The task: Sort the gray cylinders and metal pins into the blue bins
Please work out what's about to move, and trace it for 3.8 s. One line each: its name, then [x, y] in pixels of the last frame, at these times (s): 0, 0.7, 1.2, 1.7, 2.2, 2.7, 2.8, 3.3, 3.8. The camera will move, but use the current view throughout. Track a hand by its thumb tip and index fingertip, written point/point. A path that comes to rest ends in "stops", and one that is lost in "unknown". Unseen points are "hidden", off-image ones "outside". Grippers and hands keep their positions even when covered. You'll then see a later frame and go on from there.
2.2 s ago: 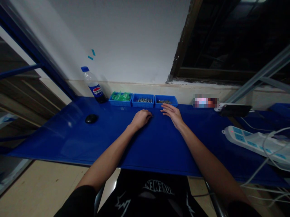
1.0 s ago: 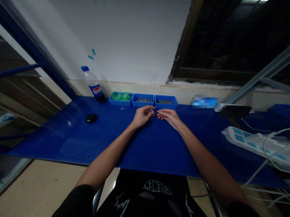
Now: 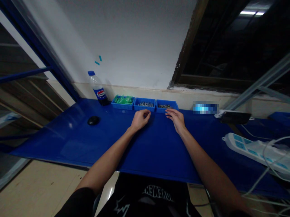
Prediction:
left hand: [150, 115]/[151, 115] [142, 119]/[140, 122] [144, 121]/[143, 123] [145, 120]/[143, 123] [141, 110]/[142, 108] [135, 109]/[139, 110] [135, 110]/[138, 111] [142, 117]/[140, 116] [150, 117]/[148, 115]
right hand: [168, 112]/[167, 109] [159, 121]/[164, 126] [160, 122]/[165, 127] [159, 121]/[165, 126] [161, 121]/[160, 123] [158, 114]/[157, 113] [158, 113]/[157, 111] [152, 110]/[155, 109] [155, 112]/[155, 113]

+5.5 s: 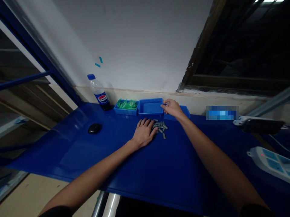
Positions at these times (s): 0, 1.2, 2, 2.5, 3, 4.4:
blue plastic bin: [183, 112] [153, 108] [145, 113] [151, 113] [160, 113] [178, 111]
left hand: [157, 128]/[155, 121] [154, 110]/[143, 97] [151, 119]/[139, 97] [158, 123]/[147, 99] [164, 128]/[156, 101] [163, 121]/[160, 111]
right hand: [161, 106]/[162, 105] [162, 124]/[166, 117] [160, 125]/[164, 111] [161, 126]/[161, 114] [165, 120]/[164, 113] [180, 115]/[180, 115]

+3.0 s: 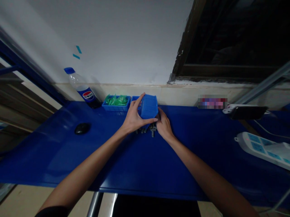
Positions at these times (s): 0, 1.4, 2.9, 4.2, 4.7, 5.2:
blue plastic bin: [149, 107] [170, 104] stops
blue plastic bin: [116, 103] [116, 103] [109, 98] [138, 105] [155, 110] [153, 112]
left hand: [155, 122]/[145, 95] [155, 115]/[151, 105] [125, 114]/[124, 116] [150, 120]/[140, 101] [153, 124]/[149, 97] [153, 124]/[149, 100]
right hand: [157, 114]/[155, 107] [172, 108]/[172, 108] [122, 104]/[124, 105] [149, 111]/[145, 101] [169, 106]/[153, 103] [163, 109]/[154, 113]

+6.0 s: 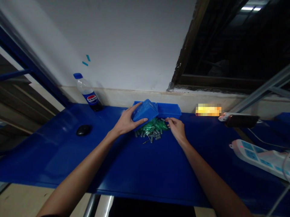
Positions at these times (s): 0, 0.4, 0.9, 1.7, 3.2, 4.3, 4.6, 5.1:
blue plastic bin: [169, 110] [169, 110] [169, 110] [163, 109] [170, 113] stops
blue plastic bin: [145, 112] [127, 110] [114, 106] [121, 108] stops
left hand: [147, 120]/[142, 103] [127, 109]/[122, 101] [111, 108]/[93, 99] [133, 117]/[130, 108] [137, 117]/[138, 113] [142, 122]/[145, 121] [142, 122]/[145, 120] [142, 118]/[140, 126]
right hand: [168, 118]/[165, 121] [148, 118]/[147, 116] [123, 110]/[124, 109] [160, 106]/[159, 105] [163, 123]/[159, 121] [164, 127]/[159, 120] [163, 124]/[160, 122] [142, 114]/[143, 110]

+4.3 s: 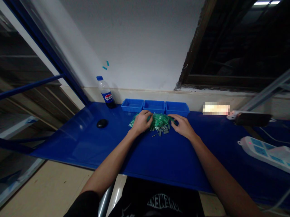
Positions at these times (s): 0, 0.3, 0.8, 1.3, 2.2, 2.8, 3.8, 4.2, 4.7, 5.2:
small green plastic bag: hidden hidden [152, 107] [145, 106] [133, 104] [133, 104] hidden hidden hidden hidden
small green plastic bag: hidden hidden hidden [167, 119] [162, 109] [157, 107] [134, 104] [134, 104] [134, 104] hidden
small green plastic bag: hidden hidden hidden hidden hidden hidden [168, 114] [162, 107] [147, 106] [134, 103]
left hand: [152, 117]/[154, 116] [152, 117]/[154, 115] [153, 112]/[150, 119] [139, 103]/[140, 106] [153, 111]/[154, 114] [156, 114]/[156, 117] [148, 106]/[150, 111] [153, 110]/[154, 112] [147, 107]/[145, 115] [146, 107]/[148, 110]
right hand: [172, 122]/[167, 116] [171, 119]/[168, 117] [152, 109]/[153, 106] [171, 122]/[168, 118] [165, 110]/[163, 106] [160, 108]/[159, 103] [169, 118]/[163, 112] [163, 108]/[162, 101] [161, 109]/[162, 108] [159, 117]/[161, 115]

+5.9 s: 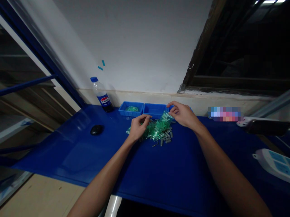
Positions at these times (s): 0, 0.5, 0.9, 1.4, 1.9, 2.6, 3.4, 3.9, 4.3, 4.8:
small green plastic bag: [166, 118] [159, 117] [145, 111] [131, 108] [131, 108] hidden hidden hidden hidden hidden
small green plastic bag: hidden hidden hidden [160, 124] [157, 117] [156, 118] [133, 109] [133, 109] [133, 109] hidden
small green plastic bag: hidden hidden hidden hidden hidden hidden [157, 129] [161, 122] [157, 122] [133, 109]
left hand: [151, 117]/[152, 118] [157, 122]/[155, 128] [145, 113]/[145, 121] [150, 117]/[151, 120] [156, 122]/[154, 126] [155, 122]/[151, 129] [145, 112]/[147, 115] [154, 119]/[154, 116] [156, 123]/[151, 130] [141, 109]/[142, 108]
right hand: [170, 113]/[166, 109] [162, 111]/[162, 106] [162, 118]/[164, 118] [161, 124]/[163, 121] [161, 115]/[162, 111] [160, 115]/[161, 110] [160, 137]/[165, 131] [165, 120]/[166, 117] [160, 116]/[160, 112] [160, 124]/[163, 122]

